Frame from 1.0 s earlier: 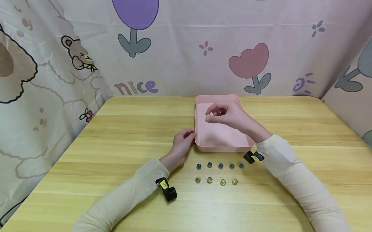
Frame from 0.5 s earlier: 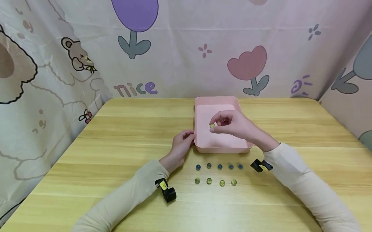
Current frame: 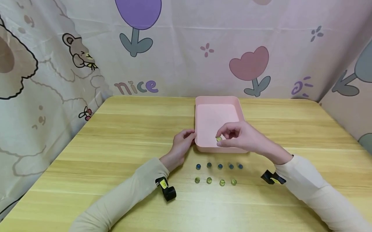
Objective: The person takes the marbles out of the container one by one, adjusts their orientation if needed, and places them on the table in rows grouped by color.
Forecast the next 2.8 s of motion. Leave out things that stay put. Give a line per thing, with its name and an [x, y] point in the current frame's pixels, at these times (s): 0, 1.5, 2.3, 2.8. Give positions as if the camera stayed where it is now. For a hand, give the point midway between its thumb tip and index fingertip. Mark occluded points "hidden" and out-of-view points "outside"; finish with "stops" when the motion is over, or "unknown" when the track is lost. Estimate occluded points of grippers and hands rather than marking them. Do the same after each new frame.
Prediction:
yellow glass marble: [219, 139] [246, 180] [243, 181] [243, 181]
right hand: [216, 143] [243, 183] [238, 185] [238, 185]

